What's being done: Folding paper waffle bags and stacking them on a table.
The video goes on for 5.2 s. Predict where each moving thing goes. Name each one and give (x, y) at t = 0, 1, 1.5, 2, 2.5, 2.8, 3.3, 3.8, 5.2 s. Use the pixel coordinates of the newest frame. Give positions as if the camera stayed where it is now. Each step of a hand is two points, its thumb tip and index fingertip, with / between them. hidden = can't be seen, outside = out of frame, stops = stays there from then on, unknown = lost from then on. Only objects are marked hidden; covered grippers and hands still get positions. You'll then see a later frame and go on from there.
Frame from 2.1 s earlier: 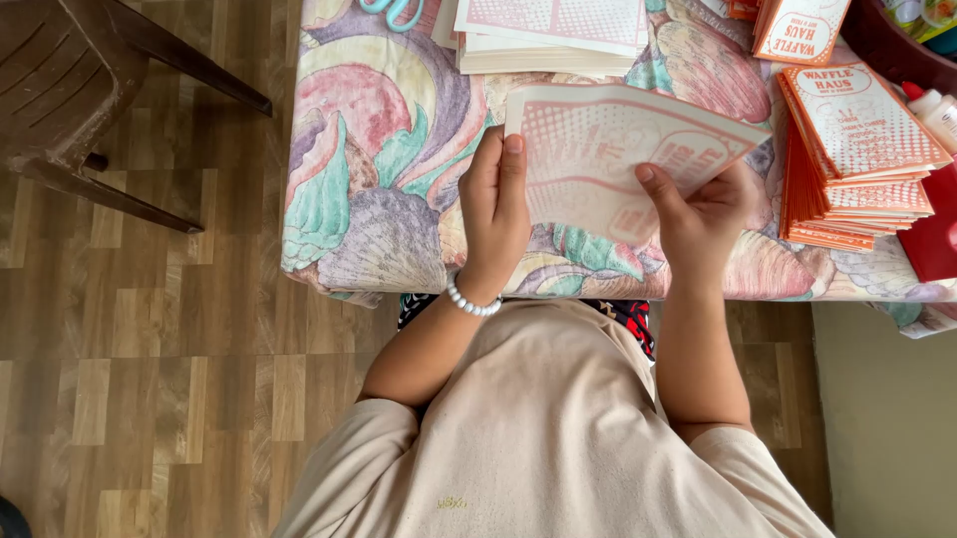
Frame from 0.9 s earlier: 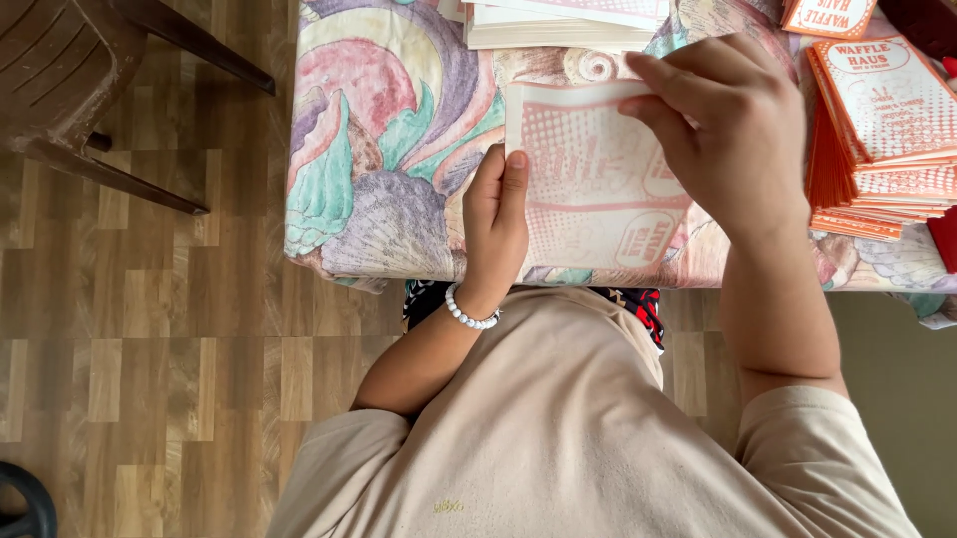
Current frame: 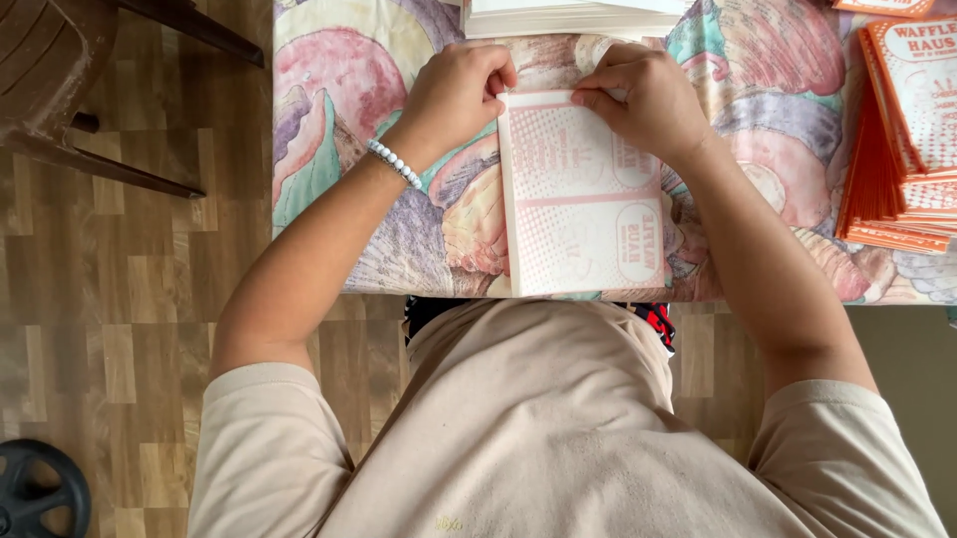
orange-printed paper waffle bag sheets: (583, 194) (587, 195) (588, 193) (586, 192) (590, 192) (593, 194) (590, 192) (589, 191) (661, 166)
left hand: (488, 98)/(506, 93) (491, 112)/(501, 111) (497, 103)/(503, 119) (487, 99)/(489, 131) (497, 114)/(492, 116) (516, 123)/(546, 103) (529, 133)/(558, 94) (533, 130)/(561, 93) (529, 183)/(538, 144)
right hand: (576, 93)/(576, 86) (651, 89)/(608, 91) (609, 97)/(622, 111) (608, 107)/(555, 98) (609, 109)/(559, 96) (607, 109)/(558, 95) (640, 97)/(629, 98) (619, 96)/(580, 85) (735, 163)/(739, 161)

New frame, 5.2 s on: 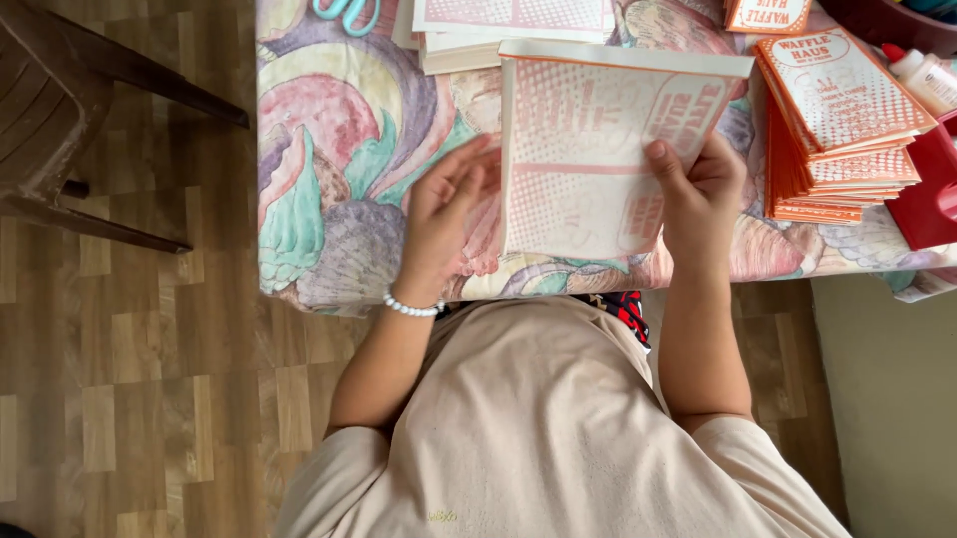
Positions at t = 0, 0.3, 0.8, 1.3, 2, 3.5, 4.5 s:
orange-printed paper waffle bag sheets: (601, 155) (602, 161) (585, 206) (551, 260) (574, 230) (550, 201) (554, 176)
left hand: (484, 168)/(489, 137) (505, 177)/(505, 163) (491, 187)/(487, 179) (493, 185)/(502, 198) (521, 231)/(510, 199) (486, 156)/(487, 157) (494, 219)/(512, 185)
right hand: (661, 145)/(665, 144) (652, 147)/(654, 156) (645, 200)/(656, 174) (674, 238)/(675, 122) (600, 205)/(638, 131) (551, 133)/(594, 51) (541, 215)/(539, 218)

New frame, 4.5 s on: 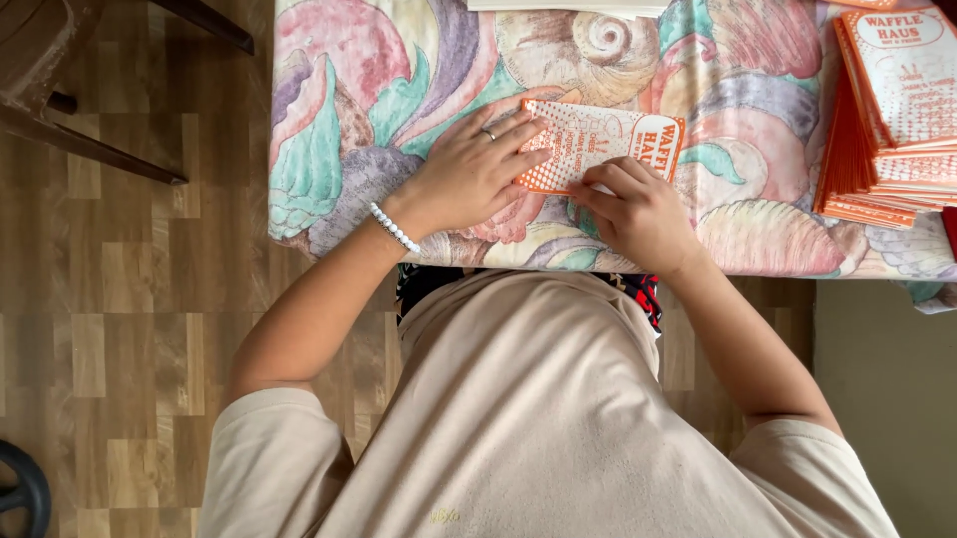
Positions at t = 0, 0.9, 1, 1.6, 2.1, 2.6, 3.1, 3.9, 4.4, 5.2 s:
orange-printed paper waffle bag sheets: (598, 149) (592, 153) (591, 154) (588, 155) (584, 153) (584, 155) (572, 186) (835, 73) (910, 81) (910, 81)
left hand: (526, 190)/(550, 154) (535, 181)/(535, 159) (536, 178)/(547, 147) (533, 177)/(541, 154) (528, 178)/(547, 148) (530, 177)/(545, 135) (527, 196)/(574, 103) (599, 175)/(604, 144) (531, 174)/(537, 141) (479, 11)/(485, 2)
right hand: (580, 190)/(576, 193) (557, 147)/(558, 98) (556, 137)/(560, 100) (644, 144)/(660, 118) (584, 175)/(585, 119) (657, 124)/(676, 122) (610, 141)/(621, 117) outside outside outside

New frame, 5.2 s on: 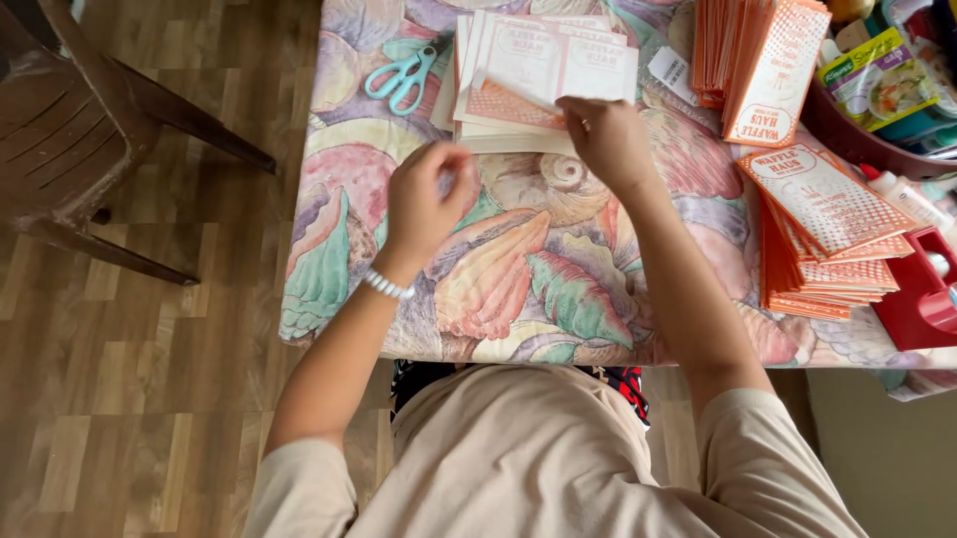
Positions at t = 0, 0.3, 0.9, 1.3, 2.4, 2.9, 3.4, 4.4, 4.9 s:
orange-printed paper waffle bag sheets: (556, 72) (562, 77) (561, 80) (558, 79) (576, 189) (567, 221) (556, 233) (576, 241) (546, 231)
left hand: (467, 164)/(471, 158) (515, 135)/(527, 131) (527, 118)/(536, 100) (544, 122)/(537, 140) (522, 195)/(511, 172) (519, 207)/(513, 189) (489, 220)/(495, 210) (497, 204)/(498, 202) (503, 244)/(407, 171)
right hand: (574, 108)/(555, 108) (585, 105)/(585, 99) (563, 118)/(567, 116) (578, 102)/(574, 105) (603, 283)/(737, 209) (589, 225)/(624, 198) (610, 231)/(645, 196) (609, 234)/(774, 200) (611, 231)/(626, 229)

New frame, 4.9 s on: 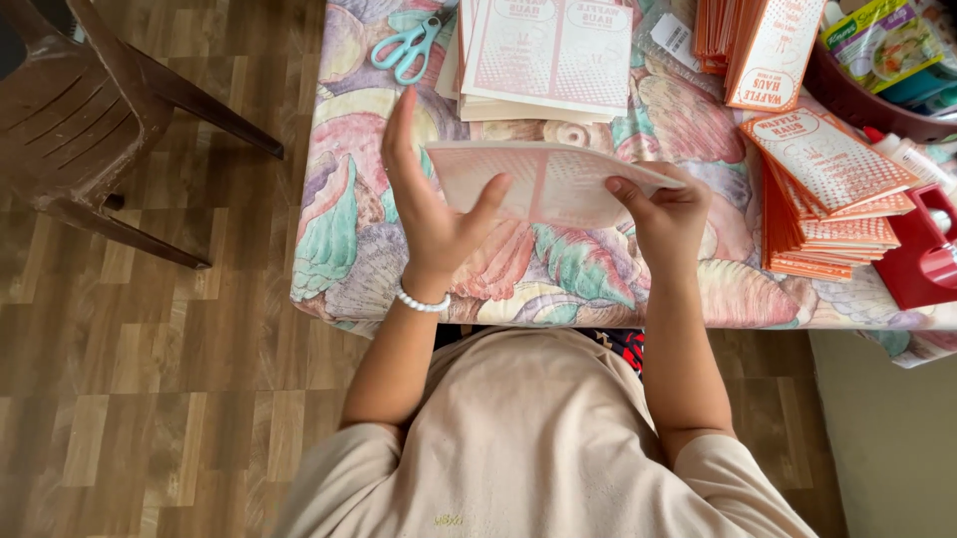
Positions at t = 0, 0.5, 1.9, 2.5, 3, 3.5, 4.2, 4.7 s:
orange-printed paper waffle bag sheets: (546, 179) (552, 182) (532, 181) (536, 174) (538, 172) (535, 174) (556, 252) (558, 247)
left hand: (503, 173)/(409, 99) (468, 171)/(468, 174) (467, 165)/(475, 173) (456, 166)/(462, 177) (462, 165)/(468, 145) (463, 167)/(474, 163) (478, 189)/(486, 183) (477, 191)/(474, 198)
right hand: (610, 180)/(625, 179) (611, 201)/(629, 192) (580, 152)/(577, 139) (607, 133)/(608, 132) (601, 149)/(604, 120) (614, 130)/(601, 128) (587, 177)/(580, 180) (577, 181)/(575, 179)

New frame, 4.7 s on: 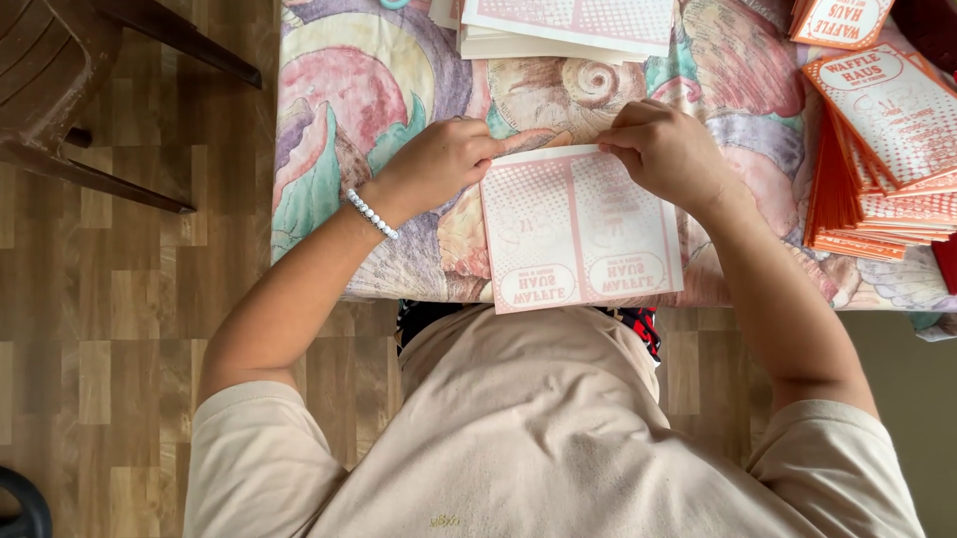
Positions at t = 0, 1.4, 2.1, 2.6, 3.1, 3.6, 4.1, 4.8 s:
left hand: (486, 158)/(483, 167) (494, 155)/(493, 163) (481, 158)/(459, 186) (466, 165)/(438, 184) (508, 213)/(530, 164) (534, 206)/(547, 153) (540, 208)/(563, 148) (555, 184)/(579, 145)
right hand: (607, 146)/(604, 143) (600, 166)/(550, 157) (610, 166)/(539, 158) (601, 164)/(530, 158) (595, 167)/(559, 158) (629, 164)/(576, 149) (641, 159)/(612, 148) (664, 147)/(687, 158)

